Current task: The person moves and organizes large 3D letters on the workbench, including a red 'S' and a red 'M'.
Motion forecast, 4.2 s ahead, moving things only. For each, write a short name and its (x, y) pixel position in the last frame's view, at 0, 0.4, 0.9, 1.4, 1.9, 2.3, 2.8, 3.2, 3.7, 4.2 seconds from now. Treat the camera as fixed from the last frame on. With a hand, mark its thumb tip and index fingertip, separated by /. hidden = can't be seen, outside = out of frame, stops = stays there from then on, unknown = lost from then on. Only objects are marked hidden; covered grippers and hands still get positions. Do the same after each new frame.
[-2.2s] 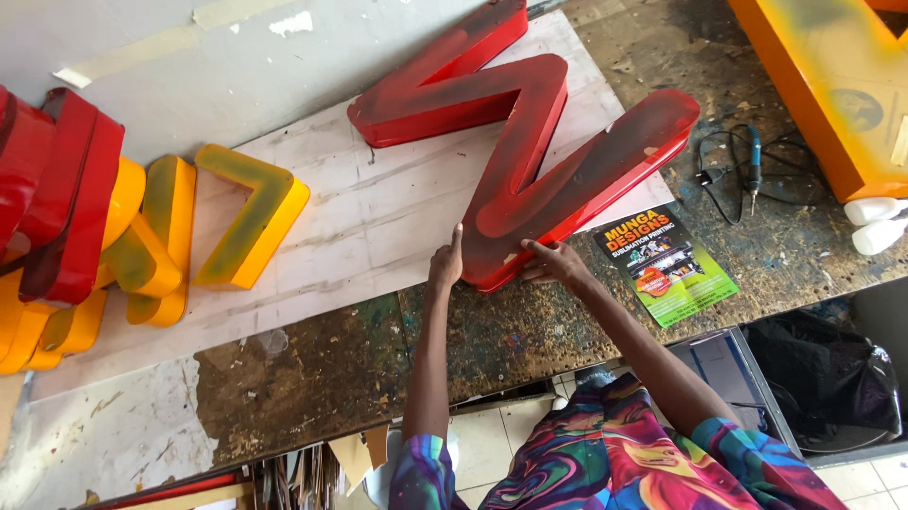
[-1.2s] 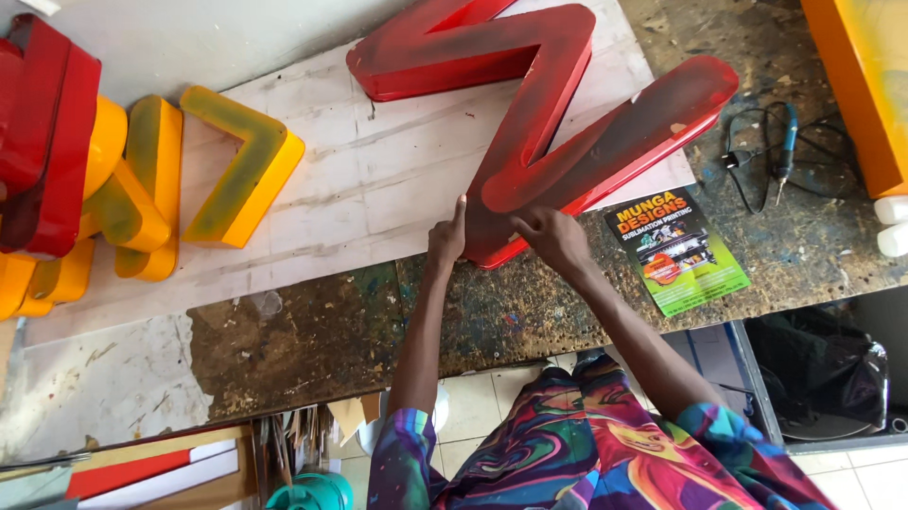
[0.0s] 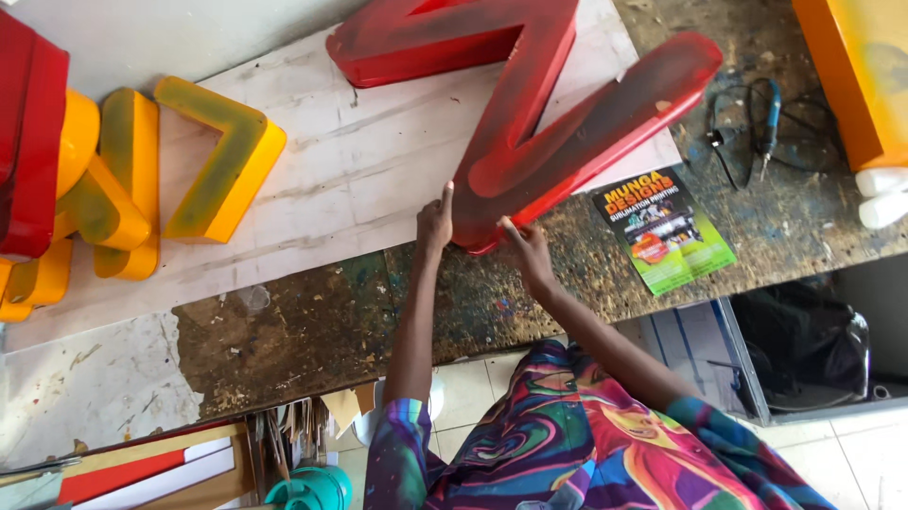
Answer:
left hand: (452, 178)/(458, 197) (454, 158)/(445, 178) (460, 161)/(464, 193) (460, 203)/(454, 227) (452, 211)/(431, 230) (488, 89)/(469, 77) (488, 74)/(505, 11) (487, 64)/outside (496, 75)/(514, 4) (604, 92)/(608, 67)
right hand: (493, 213)/(494, 231) (492, 207)/(490, 216) (492, 206)/(503, 214) (737, 47)/(711, 99) (675, 66)/(698, 55) (671, 89)/(697, 84) (693, 68)/(670, 118) (699, 65)/(687, 99) (698, 71)/(693, 103) (702, 76)/(685, 110)

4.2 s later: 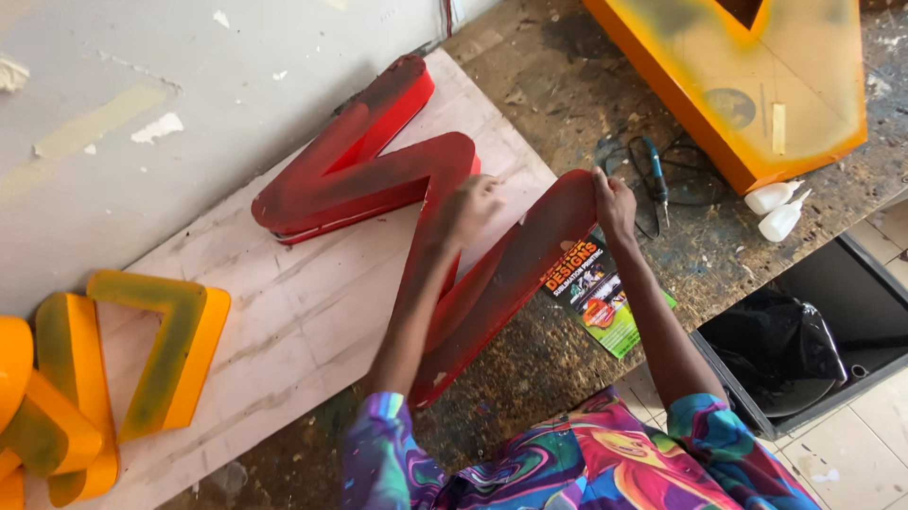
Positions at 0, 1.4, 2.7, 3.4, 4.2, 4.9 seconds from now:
left hand: (513, 200)/(508, 178) (575, 183)/(555, 206) (582, 201)/(554, 238) (588, 211)/(557, 240) (598, 298)/(599, 303) (458, 352)/(485, 349)
right hand: (592, 160)/(589, 185) (610, 184)/(608, 198) (579, 207)/(589, 225) (582, 204)/(580, 237) (588, 203)/(586, 230) (593, 204)/(589, 223)

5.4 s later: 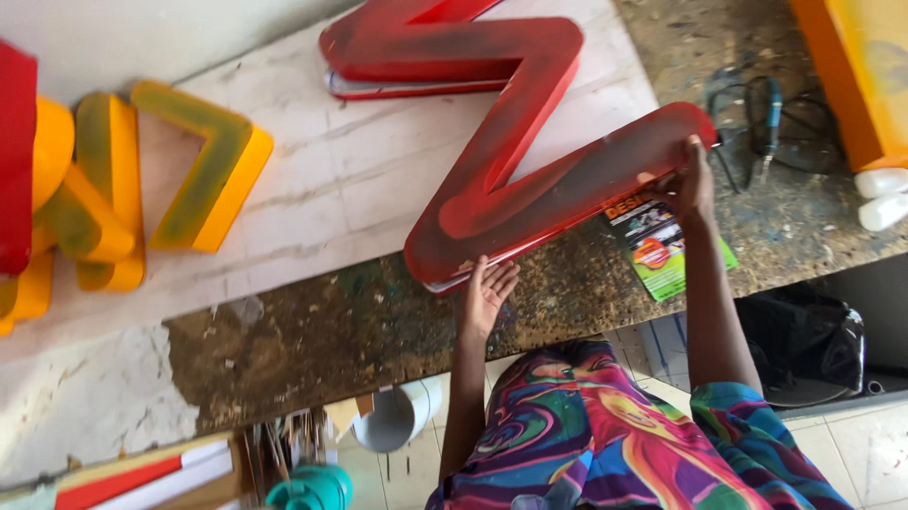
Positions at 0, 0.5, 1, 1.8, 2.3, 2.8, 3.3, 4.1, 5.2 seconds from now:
large red 3D letter M: (545, 54) (552, 47) (551, 45) (548, 36) (550, 34) (538, 40) (536, 51) (536, 41) (503, 36)
left hand: (482, 252)/(502, 261) (393, 243)/(410, 250) (421, 208)/(416, 234) outside/(384, 52) (341, 2)/(349, 49) (371, 27)/(360, 80) (412, 268)/(405, 280) (418, 233)/(415, 266) (391, 216)/(407, 254)
right hand: (697, 116)/(667, 143) (710, 118)/(662, 163) (706, 108)/(668, 149) (715, 102)/(688, 128) (713, 128)/(688, 146) (711, 116)/(690, 151) (696, 124)/(678, 161) (706, 121)/(678, 160) (677, 102)/(656, 135)

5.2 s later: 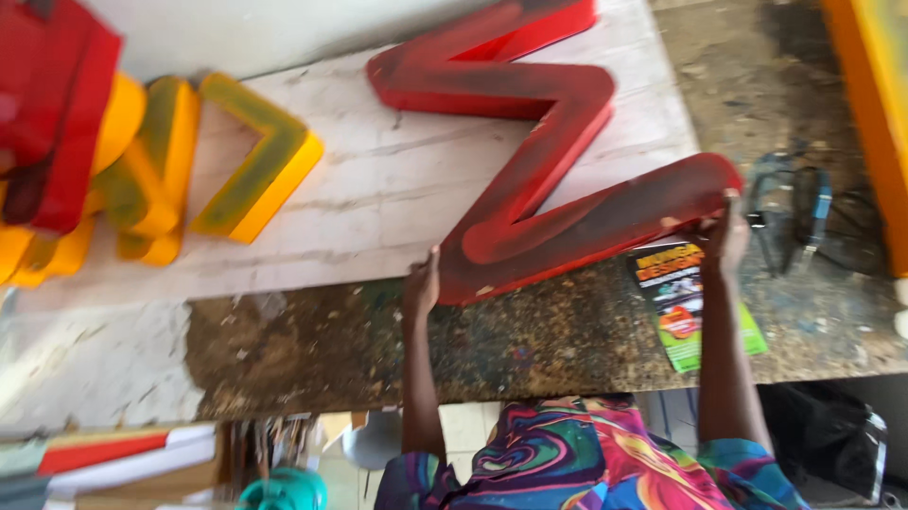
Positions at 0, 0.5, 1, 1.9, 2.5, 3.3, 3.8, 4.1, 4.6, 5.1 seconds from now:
large red 3D letter M: (576, 95) (590, 93) (591, 94) (599, 93) (621, 91) (631, 83) stops
left hand: (437, 243)/(443, 281) (436, 246)/(442, 255) (446, 243)/(449, 260) (493, 237)/(475, 221) (703, 240)/(707, 152) (750, 173)/(710, 173) (789, 156)/(736, 186) (783, 155)/(724, 179) (775, 160)/(717, 181) (761, 161)/(722, 178)
right hand: (737, 183)/(709, 210) (752, 187)/(725, 211) (756, 164)/(729, 187) (747, 166)/(726, 194) (765, 222)/(735, 207) (752, 210)/(734, 213) (729, 196)/(726, 204) (725, 201)/(724, 207) (737, 186)/(727, 208) (732, 186)/(718, 215)

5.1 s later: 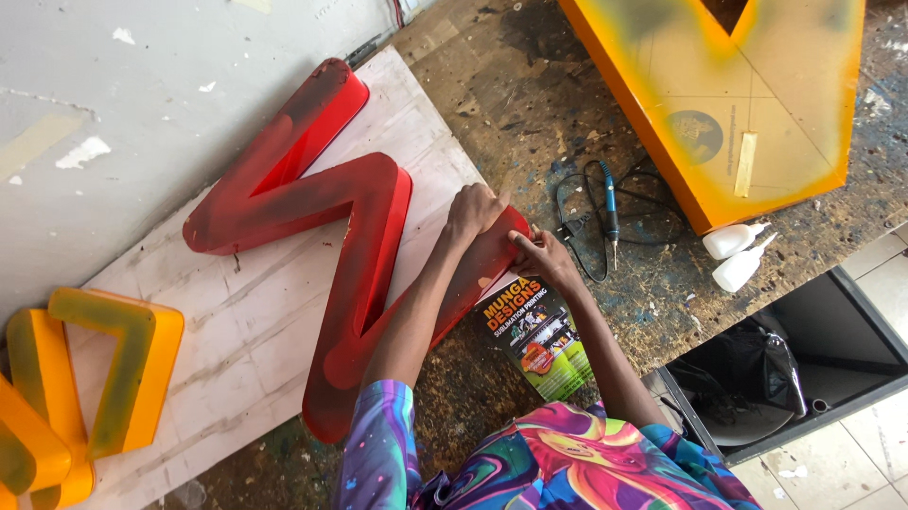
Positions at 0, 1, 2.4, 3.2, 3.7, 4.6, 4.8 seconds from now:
left hand: (516, 200)/(502, 219) (482, 225)/(449, 252) (455, 234)/(452, 258) (452, 235)/(447, 254) (490, 280)/(451, 241) (419, 367)/(437, 351) (417, 367)/(430, 353)
right hand: (502, 234)/(517, 250) (510, 231)/(525, 243) (497, 232)/(515, 249) (508, 236)/(520, 259) (491, 213)/(522, 204) (318, 199)/(365, 178) (316, 195)/(353, 190)

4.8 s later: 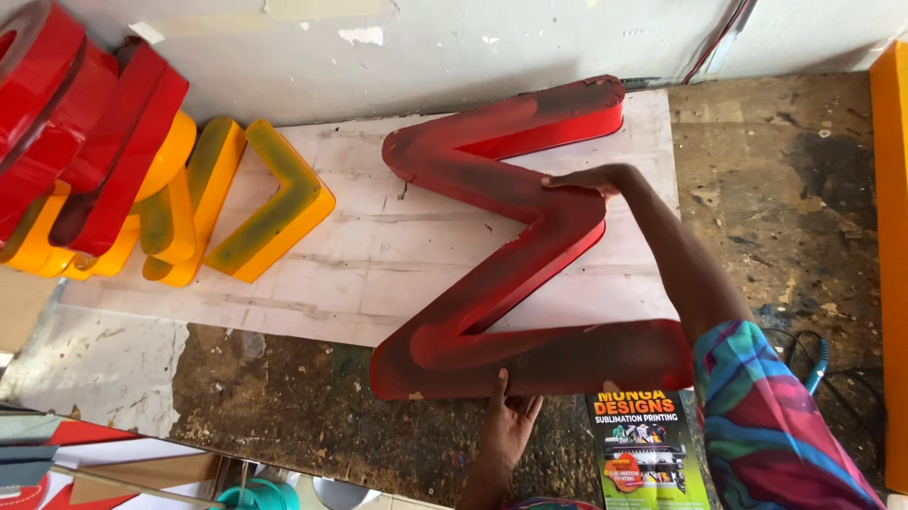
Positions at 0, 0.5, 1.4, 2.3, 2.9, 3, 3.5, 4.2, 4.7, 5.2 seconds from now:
large red 3D letter M: (570, 213) (581, 265) (487, 311) (490, 314) (498, 316) (499, 327) (500, 323) (496, 320) (489, 315) (492, 309)
left hand: (501, 384)/(514, 378) (428, 331)/(430, 338) (442, 278)/(447, 264) (564, 288)/(507, 241) (646, 279)/(620, 296) (652, 286)/(616, 290) (652, 305)/(634, 296) (618, 197)/(587, 208) (615, 190)/(596, 208) (624, 195)/(589, 221)
right hand: (535, 190)/(553, 200) (560, 214)/(565, 243) (585, 338)/(587, 333) (619, 370)/(681, 315) (663, 306)/(688, 318) (664, 309)/(673, 346) (664, 308)/(674, 341) (620, 197)/(633, 226) (597, 131)/(618, 173) (595, 109)/(609, 153)

